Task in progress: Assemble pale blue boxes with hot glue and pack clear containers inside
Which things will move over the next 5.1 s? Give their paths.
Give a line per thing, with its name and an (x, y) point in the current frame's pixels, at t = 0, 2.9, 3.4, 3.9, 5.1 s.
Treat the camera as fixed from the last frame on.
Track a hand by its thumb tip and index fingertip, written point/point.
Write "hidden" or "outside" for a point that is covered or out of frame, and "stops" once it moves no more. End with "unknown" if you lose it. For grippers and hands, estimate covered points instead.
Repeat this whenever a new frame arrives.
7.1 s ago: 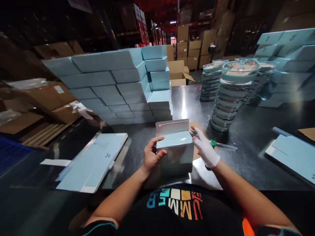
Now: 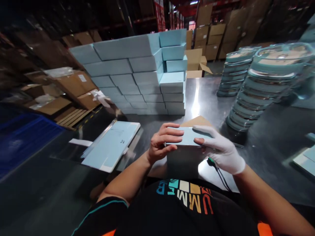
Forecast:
pale blue box: (185, 147) (177, 142) (182, 146) (180, 146) (181, 140)
clear container with pale blue rim: (281, 61) (177, 122) (182, 137) hidden hidden
left hand: (175, 148)/(180, 143) (176, 155)/(170, 144) (169, 153)/(162, 136) (172, 155)/(168, 141) (177, 143)/(170, 134)
right hand: (200, 147)/(193, 141) (194, 152)/(207, 127) (191, 147)/(203, 126) (195, 136)/(199, 124) unknown

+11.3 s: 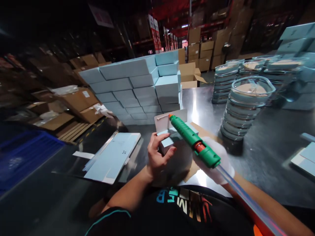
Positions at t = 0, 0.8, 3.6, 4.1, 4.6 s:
green hot glue gun: (193, 140) (207, 162) stops
pale blue box: (173, 146) (182, 149) (183, 147) (189, 156) (181, 153)
clear container with pale blue rim: (251, 90) (251, 90) (232, 117) (194, 142) (179, 144)
left hand: (174, 147)/(168, 136) (173, 143)/(170, 134) (169, 160)/(161, 142) (175, 157)/(173, 149) (168, 149)/(165, 147)
right hand: (192, 148)/(194, 146) (205, 132)/(201, 126) (238, 87)/(247, 105) (208, 121)/(204, 119) (190, 153)/(189, 141)

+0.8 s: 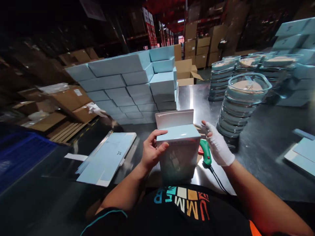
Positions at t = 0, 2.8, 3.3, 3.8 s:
pale blue box: (178, 149) (179, 146) (186, 154) (177, 153)
clear container with pale blue rim: (249, 87) (229, 115) (190, 140) (176, 143)
left hand: (168, 144)/(166, 133) (166, 160)/(157, 141) (172, 156)/(169, 148) (164, 148)/(162, 146)
right hand: (202, 131)/(198, 124) (236, 84)/(245, 102) (204, 120)/(201, 118) (186, 153)/(185, 140)

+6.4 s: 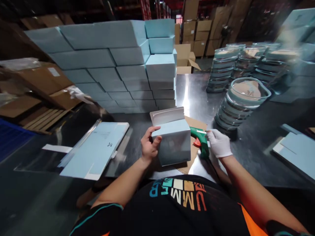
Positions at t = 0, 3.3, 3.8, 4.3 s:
green hot glue gun: (201, 138) (213, 141) stops
pale blue box: (172, 140) (160, 47) stops
pale blue box: (96, 149) hidden (171, 136) (180, 133)
right hand: (205, 130)/(203, 134) (174, 127)/(171, 120) unknown

